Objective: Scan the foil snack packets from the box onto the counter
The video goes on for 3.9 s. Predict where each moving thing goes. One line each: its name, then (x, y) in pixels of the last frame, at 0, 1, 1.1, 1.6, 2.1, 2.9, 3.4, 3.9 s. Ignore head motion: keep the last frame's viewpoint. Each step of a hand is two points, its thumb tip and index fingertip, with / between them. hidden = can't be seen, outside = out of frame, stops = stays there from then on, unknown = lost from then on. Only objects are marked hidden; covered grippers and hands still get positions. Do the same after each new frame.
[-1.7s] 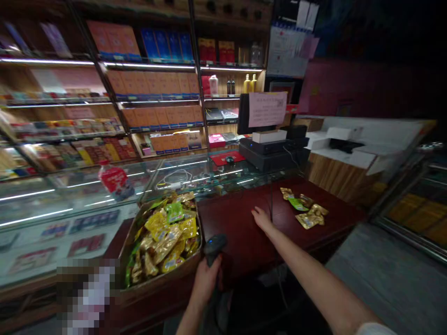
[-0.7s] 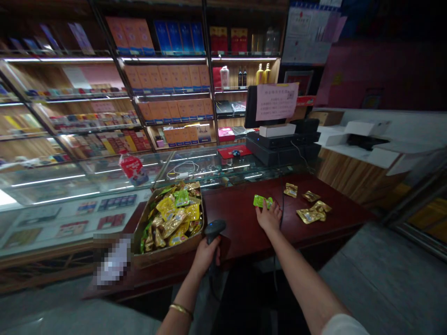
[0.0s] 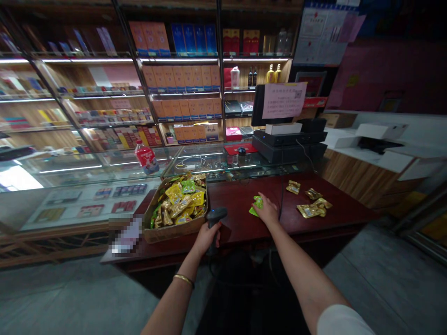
black handheld barcode scanner: (216, 218) (216, 219) (217, 219) (213, 220) (233, 223) (213, 237) (217, 236) (221, 234)
green foil snack packet: (256, 206) (253, 209) (254, 210) (252, 211) (250, 215) (220, 197) (181, 197) (181, 197)
gold foil snack packet: (293, 187) (293, 187) (293, 187) (293, 187) (293, 187) (293, 187) (293, 187) (271, 188)
left hand: (222, 223)/(219, 230) (223, 223)/(219, 230) (223, 223)/(220, 231) (221, 222)/(217, 233) (242, 230)/(237, 244) (222, 239)/(220, 251) (224, 241)/(222, 257) (226, 239)/(224, 256)
right hand: (255, 204)/(258, 198) (256, 205)/(258, 200) (256, 205)/(258, 200) (254, 206)/(256, 200) (250, 212)/(249, 206) (221, 191)/(221, 188) (242, 189)/(246, 187) (261, 196)/(265, 191)

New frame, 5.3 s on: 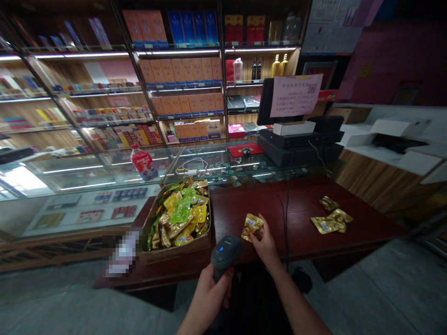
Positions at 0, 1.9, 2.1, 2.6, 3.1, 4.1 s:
black handheld barcode scanner: (226, 254) (237, 240) (238, 239) (234, 240) (231, 247) (224, 252)
left hand: (236, 268)/(229, 280) (244, 249)/(240, 256) (246, 247)/(243, 253) (243, 248)/(239, 259) (240, 255)/(233, 271) (234, 262)/(225, 282)

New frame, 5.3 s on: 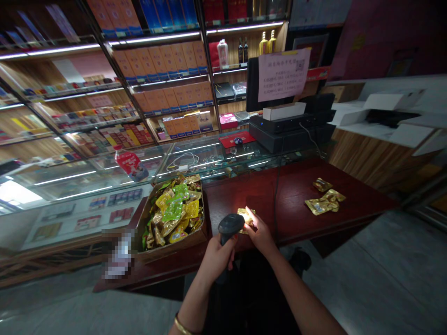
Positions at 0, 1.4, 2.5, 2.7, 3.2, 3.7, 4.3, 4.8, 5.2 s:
black handheld barcode scanner: (230, 229) (213, 253) (213, 254) (222, 255) (220, 251) (224, 249) (228, 247) (229, 241) (230, 242)
gold foil snack packet: (247, 218) (247, 218) (160, 206) stops
gold foil snack packet: (317, 207) (317, 207) (314, 204) (312, 205) (256, 212) (243, 218) (241, 221) stops
left hand: (238, 234)/(234, 247) (221, 258)/(220, 265) (219, 265)/(219, 276) (228, 263)/(228, 275) (230, 262)/(224, 272) (233, 260)/(226, 272) (235, 258)/(231, 263) (234, 252)/(232, 255) (236, 253)/(232, 256)
right hand: (246, 225)/(245, 207) (245, 219)/(253, 198) (311, 194)/(326, 187) (311, 202)/(326, 195) (256, 212)/(262, 196) (243, 228)/(245, 204) (241, 231)/(240, 207) stops

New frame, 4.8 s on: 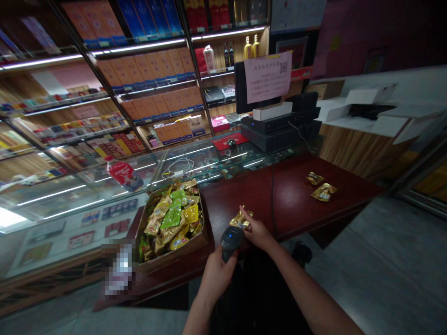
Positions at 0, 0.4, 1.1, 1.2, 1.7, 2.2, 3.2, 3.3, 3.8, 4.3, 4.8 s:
black handheld barcode scanner: (230, 242) (232, 243) (216, 246) (214, 246) (210, 243) (214, 242) (219, 246) stops
gold foil snack packet: (240, 221) (241, 221) (232, 209) (204, 205) hidden hidden hidden hidden hidden hidden hidden
gold foil snack packet: (323, 193) (323, 193) (323, 193) (323, 193) (323, 193) (311, 194) (236, 216) (238, 213) stops
left hand: (236, 252)/(234, 255) (237, 253)/(235, 257) (222, 248)/(222, 255) (221, 248)/(221, 255) (219, 247)/(218, 258) (221, 246)/(219, 257) (230, 252)/(226, 262) stops
right hand: (240, 231)/(241, 207) (239, 232)/(240, 206) (230, 216)/(242, 190) (207, 212)/(213, 185) (235, 193)/(237, 187) (307, 190)/(311, 186) (239, 224)/(233, 213) (238, 225)/(236, 210) (234, 224)/(233, 221) (234, 219)/(235, 216) (237, 219)/(238, 217)

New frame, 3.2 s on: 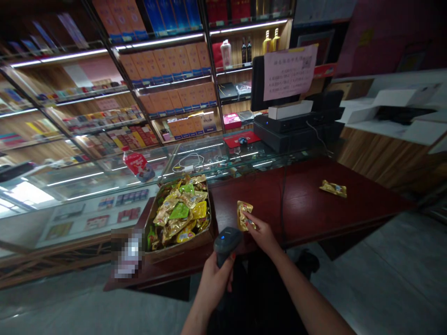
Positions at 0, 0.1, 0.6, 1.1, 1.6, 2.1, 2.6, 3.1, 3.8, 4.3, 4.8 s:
black handheld barcode scanner: (226, 245) (226, 243) (228, 242) (227, 241) (226, 244) (230, 241) (227, 244) (228, 242) (220, 242) (219, 239) (221, 238)
gold foil snack packet: (244, 216) (247, 213) (246, 212) (245, 213) (247, 211) (244, 216) (244, 220) (243, 221) (164, 203) hidden hidden
gold foil snack packet: (334, 189) (334, 189) (334, 189) (334, 189) (334, 189) (334, 189) (334, 189) (334, 189) (334, 189) (334, 189) (318, 189)
left hand: (237, 252)/(232, 261) (236, 252)/(231, 262) (239, 251)/(233, 262) (238, 249)/(233, 259) (236, 251)/(232, 259) (240, 251)/(236, 258) (237, 251)/(233, 258) (237, 248)/(234, 258) (227, 245)/(230, 252) (225, 243)/(225, 253) (225, 241)/(225, 254)
right hand: (246, 224)/(242, 212) (246, 225)/(244, 209) (242, 223)/(241, 220) (241, 218)/(243, 215) (245, 219)/(246, 216) (243, 221)/(244, 216) (244, 227)/(244, 223) (244, 226)/(244, 223) (165, 199)/(167, 194) (243, 202)/(244, 196) (312, 191)/(316, 185)

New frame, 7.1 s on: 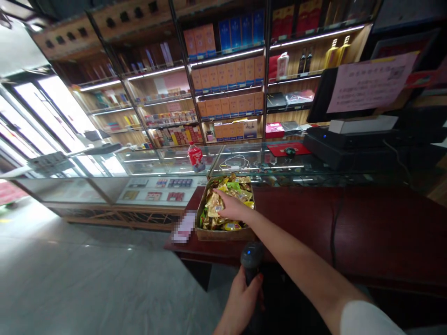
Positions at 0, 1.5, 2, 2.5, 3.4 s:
black handheld barcode scanner: (251, 260) hidden hidden (385, 290) (352, 279)
gold foil snack packet: hidden hidden (217, 206) (293, 237) (291, 235)
left hand: (263, 272)/(259, 273) (230, 226)/(226, 211) (227, 221)/(225, 210) (278, 244)/(286, 242) (284, 236)/(278, 220)

